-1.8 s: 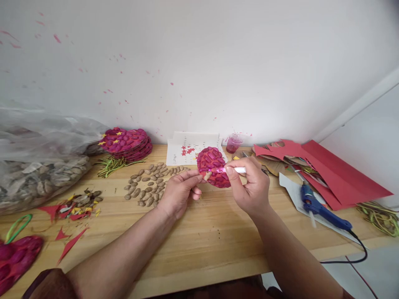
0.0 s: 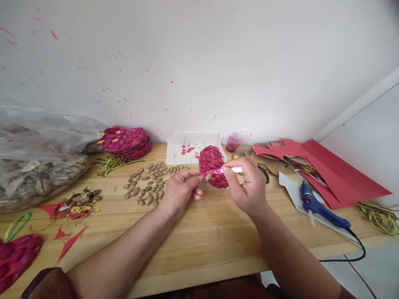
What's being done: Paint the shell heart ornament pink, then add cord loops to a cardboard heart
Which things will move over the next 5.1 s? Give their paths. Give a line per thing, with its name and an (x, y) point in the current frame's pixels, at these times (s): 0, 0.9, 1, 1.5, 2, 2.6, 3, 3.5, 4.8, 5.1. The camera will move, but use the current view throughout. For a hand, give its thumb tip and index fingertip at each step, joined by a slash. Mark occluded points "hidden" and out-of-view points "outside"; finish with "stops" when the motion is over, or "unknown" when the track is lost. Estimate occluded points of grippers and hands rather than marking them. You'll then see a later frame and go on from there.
pink shell heart ornament: (213, 165) (213, 165) (213, 166) (214, 167) (212, 169) (216, 175) (218, 177) (215, 173) stops
white-handled paintbrush: (225, 170) (226, 174) (226, 172) (229, 169) (238, 159) (240, 135) (238, 136) (251, 134) (230, 170) (230, 172)
right hand: (227, 169)/(226, 171) (227, 171)/(226, 175) (228, 169)/(228, 172) (231, 165)/(230, 168) (242, 156)/(240, 158) (239, 132)/(240, 136) (236, 133)/(238, 138) (252, 129)/(251, 134) (232, 165)/(232, 169) (231, 167)/(231, 171)

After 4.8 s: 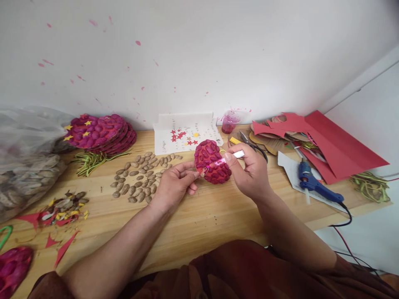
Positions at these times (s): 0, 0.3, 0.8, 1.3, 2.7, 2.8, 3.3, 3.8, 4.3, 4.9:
pink shell heart ornament: (212, 161) (212, 160) (214, 169) (216, 169) (210, 154) stops
white-handled paintbrush: (226, 159) (225, 162) (226, 163) (226, 165) (222, 172) (223, 172) (222, 176) (221, 173) (221, 176) (220, 177)
left hand: (204, 173)/(199, 165) (204, 173)/(199, 165) (205, 176)/(203, 169) (207, 182)/(205, 177) (203, 174)/(200, 168) (203, 175)/(200, 167) (202, 174)/(201, 166) (200, 175)/(204, 165) stops
right hand: (227, 155)/(227, 159) (227, 157)/(227, 161) (228, 155)/(229, 160) (227, 157)/(229, 163) (220, 171)/(221, 175) (221, 172)/(221, 175) (218, 175)/(218, 177) stops

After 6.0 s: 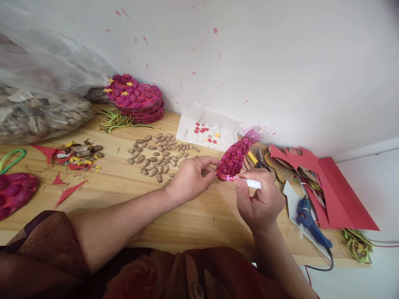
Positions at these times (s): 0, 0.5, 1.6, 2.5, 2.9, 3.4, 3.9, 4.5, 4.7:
pink shell heart ornament: (233, 159) (232, 160) (225, 159) stops
left hand: (215, 173)/(224, 166) (216, 173)/(223, 166) (215, 169)/(216, 163) stops

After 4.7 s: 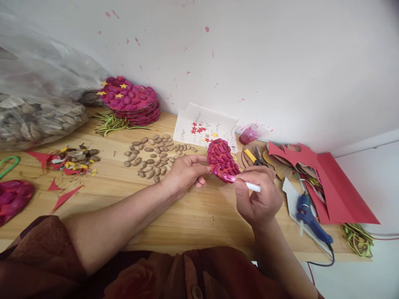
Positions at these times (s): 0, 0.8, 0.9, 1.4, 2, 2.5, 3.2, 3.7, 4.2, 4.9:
white-handled paintbrush: (241, 182) (248, 176) (249, 174) (251, 176) (254, 175) (253, 175) (254, 173) (251, 174) (251, 176) (253, 171)
right hand: (237, 178)/(238, 180) (247, 174)/(247, 176) (249, 173)/(249, 175) (254, 172)/(251, 175) (255, 171)/(253, 175) (253, 171)/(252, 176) (256, 170)/(256, 174) (255, 170)/(254, 175) (254, 171)/(253, 176) (257, 169)/(257, 174)

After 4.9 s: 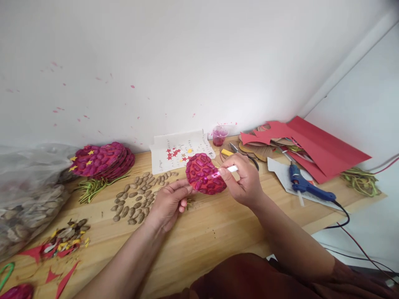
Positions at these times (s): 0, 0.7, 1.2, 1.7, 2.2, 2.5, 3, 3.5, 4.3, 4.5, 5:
white-handled paintbrush: (220, 173) (221, 127) (223, 126) (232, 131) (224, 173) (222, 174) (223, 173) (221, 175) (219, 178) (220, 177) (222, 175)
right hand: (222, 169)/(224, 174) (220, 124)/(222, 127) (219, 125)/(222, 128) (229, 125)/(233, 131) (226, 168)/(227, 172) (223, 172)/(222, 175) (224, 169)/(224, 172) (222, 172)/(222, 176) (220, 176)/(220, 181) (221, 174)/(221, 179) (222, 172)/(223, 176)

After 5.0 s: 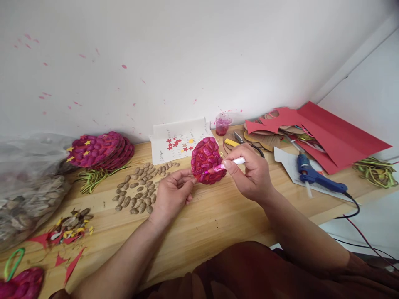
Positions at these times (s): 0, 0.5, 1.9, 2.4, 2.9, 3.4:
white-handled paintbrush: (226, 165) (223, 169) (224, 165) (225, 165) (223, 166) (217, 171)
right hand: (226, 162)/(227, 167) (223, 165)/(224, 171) (226, 163)/(226, 168) (226, 162)/(227, 167) (224, 164)/(224, 170) (219, 171)/(217, 174)

